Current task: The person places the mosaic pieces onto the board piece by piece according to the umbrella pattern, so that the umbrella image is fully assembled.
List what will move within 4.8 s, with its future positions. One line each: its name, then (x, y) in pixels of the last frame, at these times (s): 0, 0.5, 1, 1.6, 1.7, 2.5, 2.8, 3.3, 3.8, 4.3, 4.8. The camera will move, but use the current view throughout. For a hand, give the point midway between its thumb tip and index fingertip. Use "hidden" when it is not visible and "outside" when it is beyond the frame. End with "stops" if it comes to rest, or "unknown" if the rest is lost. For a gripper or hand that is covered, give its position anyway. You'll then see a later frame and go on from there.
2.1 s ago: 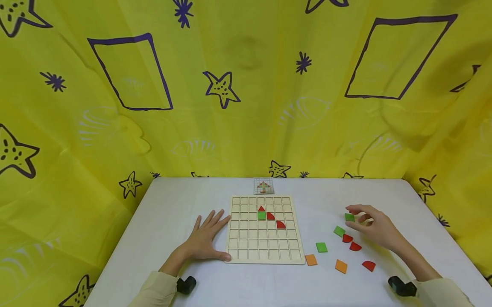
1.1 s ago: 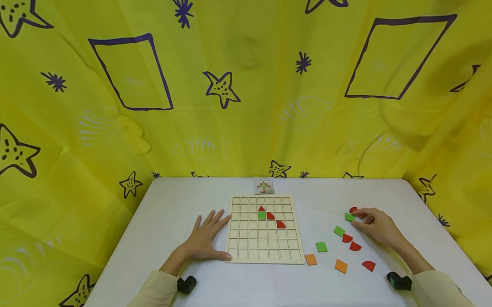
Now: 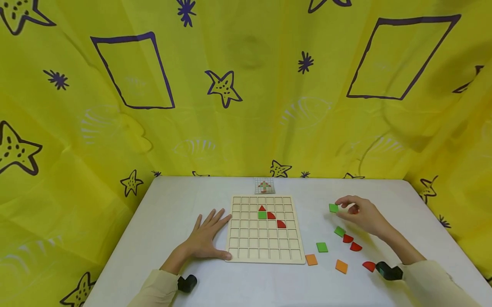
green square tile: (334, 208) (304, 208) (283, 214) (272, 219) (269, 220) (263, 222) stops
right hand: (340, 210) (311, 210) (289, 216) (277, 222) (275, 222) (268, 225) (268, 225) (268, 226) (276, 221) (316, 219) (340, 227)

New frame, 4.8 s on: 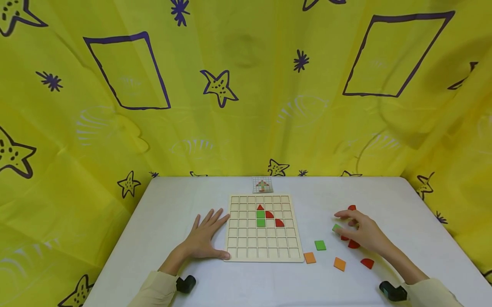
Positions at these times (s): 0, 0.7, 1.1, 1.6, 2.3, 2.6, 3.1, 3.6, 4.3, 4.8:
green square tile: (337, 229) (338, 228) (337, 227) (321, 216) (283, 216) (274, 218) (270, 222) stops
right hand: (338, 225) (343, 233) (342, 231) (326, 219) (288, 219) (279, 221) (275, 224) (274, 225) (300, 212) (336, 207)

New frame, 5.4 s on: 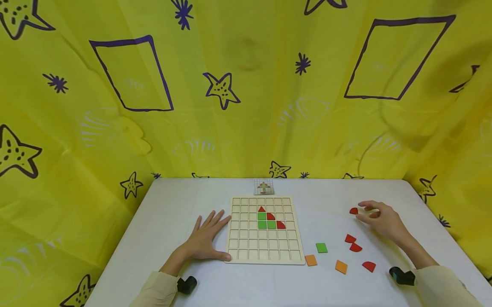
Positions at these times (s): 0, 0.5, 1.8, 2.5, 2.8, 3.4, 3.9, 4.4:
red quarter-circle tile: (354, 211) (354, 211) (329, 204) (288, 199) (279, 200) (268, 204) (256, 209) (254, 211)
right hand: (361, 212) (360, 213) (336, 206) (294, 201) (285, 202) (273, 206) (261, 211) (259, 213)

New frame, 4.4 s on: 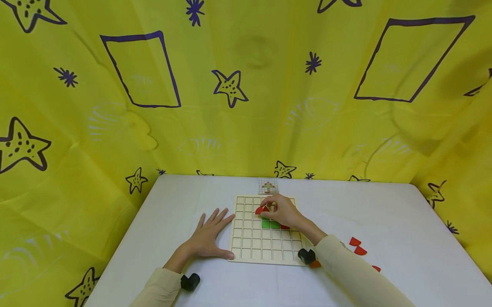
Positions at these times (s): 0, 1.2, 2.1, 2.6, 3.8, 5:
right hand: (264, 212) (261, 213) (261, 217) (262, 218) (289, 211) (331, 251)

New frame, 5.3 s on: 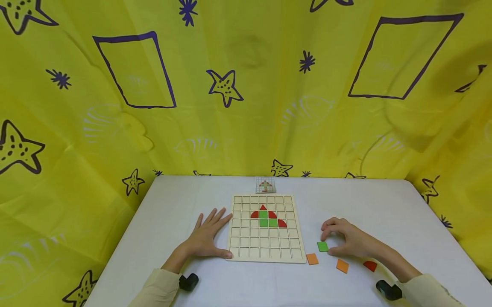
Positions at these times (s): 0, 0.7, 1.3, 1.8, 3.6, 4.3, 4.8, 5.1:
green square tile: (323, 246) (320, 242) (308, 219) (287, 212) (255, 221) stops
right hand: (329, 248) (326, 243) (314, 222) (293, 215) (260, 223) (260, 224) (266, 219) (283, 221)

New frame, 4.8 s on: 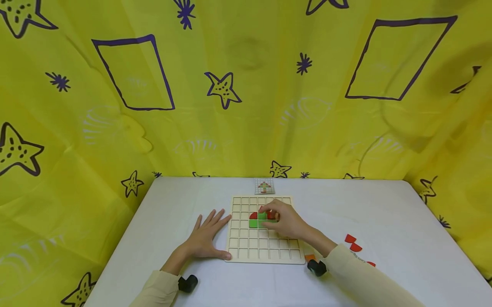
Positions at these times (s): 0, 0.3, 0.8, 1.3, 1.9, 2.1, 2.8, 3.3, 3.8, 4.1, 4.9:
red quarter-circle tile: (372, 263) (372, 263) (372, 263) (372, 263) (372, 263) (372, 263) (369, 265) (360, 250) (333, 228) (316, 218) (270, 209)
right hand: (264, 220) (282, 222) (329, 232) (360, 251) (373, 267) (374, 268) (374, 267) (365, 251) (338, 229) (321, 219) (275, 211)

